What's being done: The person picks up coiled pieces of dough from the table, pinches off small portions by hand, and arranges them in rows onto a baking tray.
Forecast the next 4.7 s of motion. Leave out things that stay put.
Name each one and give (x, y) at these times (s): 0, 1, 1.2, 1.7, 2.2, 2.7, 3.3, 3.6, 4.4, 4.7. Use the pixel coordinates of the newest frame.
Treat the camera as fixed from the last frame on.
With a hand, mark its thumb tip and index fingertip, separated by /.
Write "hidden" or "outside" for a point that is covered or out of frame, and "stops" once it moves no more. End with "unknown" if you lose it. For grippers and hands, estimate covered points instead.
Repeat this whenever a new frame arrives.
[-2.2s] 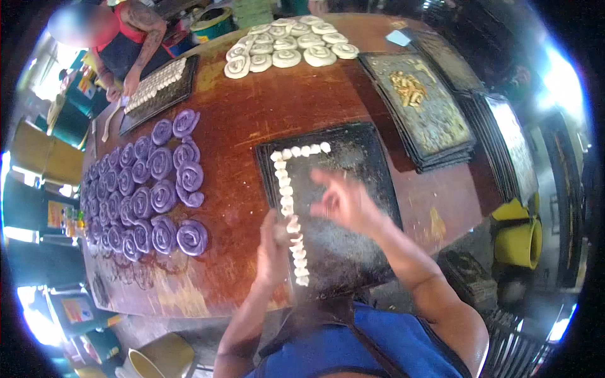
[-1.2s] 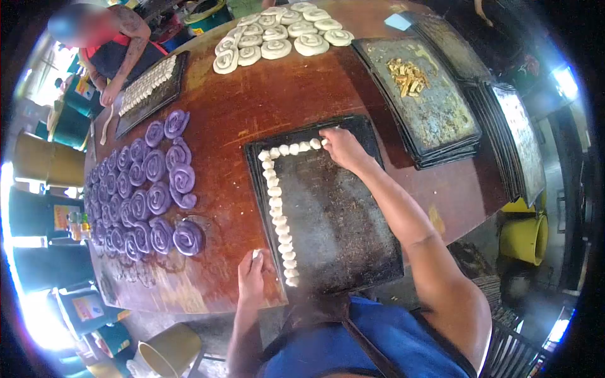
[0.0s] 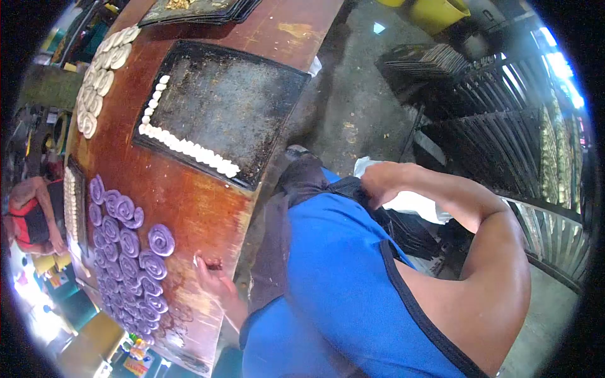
coiled white dough rope: (120, 57) (120, 57) (120, 57) (120, 57) (120, 57) (120, 57) (120, 57) (120, 57) (117, 60) (95, 80)
small white dough scrap: (196, 260) (261, 209) (330, 196) (333, 195) (333, 192) (313, 186) (268, 188) (229, 192) (162, 201) (161, 201)
left hand: (197, 261)/(198, 251) (269, 210)/(279, 204) (333, 201)/(337, 189) (336, 199)/(329, 197) (335, 197)/(329, 195) (313, 191)/(307, 187) (271, 187)/(278, 193) (207, 166)/(217, 164) (161, 199)/(162, 199) (160, 199)/(160, 199)
right hand: (375, 210)/(380, 197) (352, 179)/(360, 172) (352, 182)/(360, 176) (359, 176)/(366, 174) (358, 174)/(366, 170) (331, 166)/(337, 161) (371, 188)/(376, 182) (370, 170)/(373, 159) (117, 50)/(124, 48) (94, 81)/(94, 74)

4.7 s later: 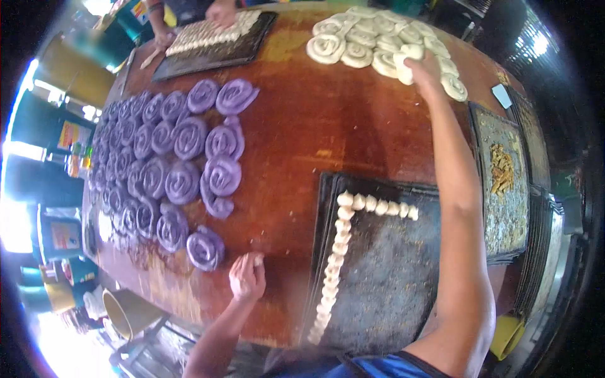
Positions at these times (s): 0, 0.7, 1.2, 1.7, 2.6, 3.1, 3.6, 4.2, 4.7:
coiled white dough rope: (408, 64) (259, 311) (265, 360) (259, 357) (251, 363) (287, 318) (251, 341) (281, 330) (253, 339)
left hand: (259, 260)/(259, 258) (203, 295)/(211, 291) (298, 336)/(300, 327) (319, 360)/(327, 344) (327, 364)/(337, 361) (300, 286)/(301, 272) (324, 340)/(332, 334) (307, 306)/(314, 305) (316, 337)/(325, 331)
right hand: (404, 61)/(412, 54) (235, 311)/(230, 295) outside (335, 366)/(336, 353) (321, 362)/(333, 359) (426, 230)/(432, 214) (322, 355)/(327, 343) (429, 220)/(432, 211) (316, 355)/(317, 345)

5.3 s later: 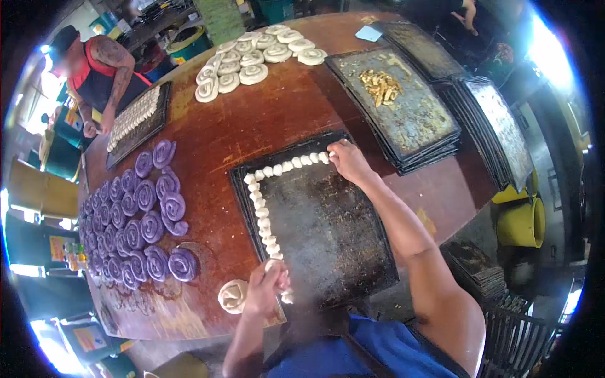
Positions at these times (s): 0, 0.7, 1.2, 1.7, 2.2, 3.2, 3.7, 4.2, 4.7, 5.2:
coiled white dough rope: (235, 296) (229, 314) (236, 297) (230, 313) (247, 305) (218, 317) (222, 299) (222, 313) (213, 305) (214, 314)
left hand: (276, 263)/(282, 269) (279, 285)/(288, 284) (274, 265)/(284, 272) (281, 301)/(282, 284) (259, 279)/(263, 276) (261, 300)/(268, 296) (236, 279)/(244, 279) (252, 305)/(262, 304) (189, 282)/(201, 274) (253, 321)/(235, 296)
right hand: (328, 158)/(332, 148) (277, 288)/(275, 276) (338, 151)/(340, 142) (274, 301)/(268, 290) (304, 246)/(310, 239) (241, 294)/(244, 287) (255, 188)/(258, 179) (246, 312)/(241, 303) (264, 221)/(270, 221) (242, 328)/(227, 308)

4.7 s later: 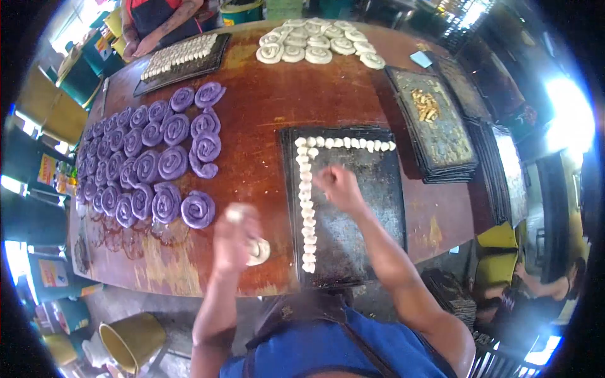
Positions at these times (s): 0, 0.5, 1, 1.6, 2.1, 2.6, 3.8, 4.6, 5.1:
coiled white dough rope: (253, 249) (246, 262) (244, 266) (246, 253) (245, 269) (270, 253) (270, 259) (249, 269) (269, 253)
left hand: (235, 216)/(249, 213) (286, 277)/(285, 242) (292, 267)/(301, 260) (281, 246)/(265, 209) (304, 265)/(310, 265) (261, 225)/(271, 222) (260, 232)/(269, 227) (276, 269)/(283, 258) (279, 236)/(276, 219)
right hand: (318, 180)/(322, 182) (284, 280)/(277, 252) (287, 243)/(295, 246) (305, 228)/(309, 200) (286, 255)/(295, 258) (312, 174)/(317, 163) (313, 183)/(319, 176) (301, 278)/(309, 278) (311, 223)/(317, 206)

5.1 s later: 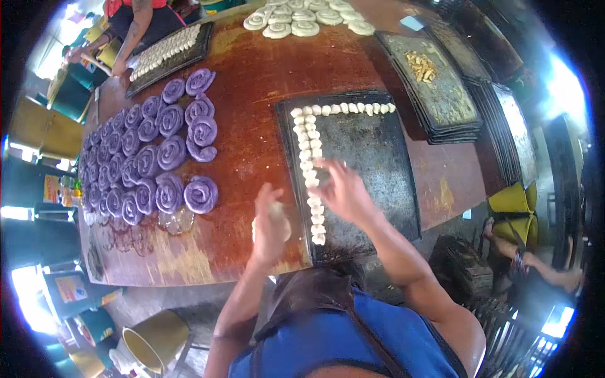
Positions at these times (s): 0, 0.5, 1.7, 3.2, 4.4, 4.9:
coiled white dough rope: (274, 227) (260, 250) (266, 255) (278, 239) (278, 241) (264, 264)
left hand: (282, 207)/(278, 191) (317, 257)/(324, 241) (331, 267)/(335, 265) (291, 258)/(299, 260) (304, 251)/(312, 256) (308, 298)/(315, 276)
right hand: (313, 190)/(319, 172) (305, 242)/(308, 235) (316, 253)/(320, 249) (329, 201)/(332, 195) (334, 207)/(336, 202) (307, 310)/(305, 293)

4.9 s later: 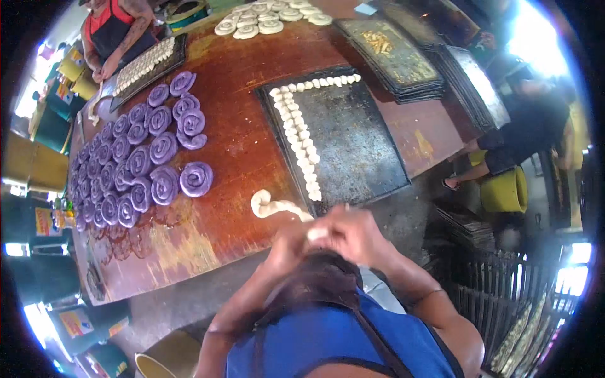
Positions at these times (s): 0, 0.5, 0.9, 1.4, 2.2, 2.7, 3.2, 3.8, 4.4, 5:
coiled white dough rope: (269, 205) (272, 196) (284, 208) (265, 210) (267, 199) (264, 213) (273, 193) (262, 215) (271, 195) (254, 205)
small white dough piece: (317, 233) (317, 188) (317, 163) (316, 165) (316, 165) (316, 165) (316, 165) (316, 165) (316, 165) hidden
small white dough piece: hidden hidden hidden (310, 218) (318, 173) (318, 173) (318, 173) (318, 173) (318, 173) hidden
small white dough piece: hidden hidden hidden hidden hidden hidden hidden (306, 221) (322, 188) hidden
left hand: (318, 236)/(319, 212) (298, 202)/(307, 193) (267, 189)/(271, 182) (315, 227)/(324, 220) (304, 210)/(292, 185) (319, 235)/(328, 229) (293, 204)/(298, 201) (314, 227)/(322, 229) (283, 198)/(293, 198) (301, 202)/(312, 191)
right hand: (320, 242)/(314, 222) (331, 202)/(336, 201) (313, 168)/(317, 156) (309, 228)/(307, 213) (320, 203)/(326, 187) (307, 217)/(312, 215) (319, 184)/(321, 176) (324, 227)/(318, 214) (322, 192)/(323, 183) (302, 182)/(301, 172)

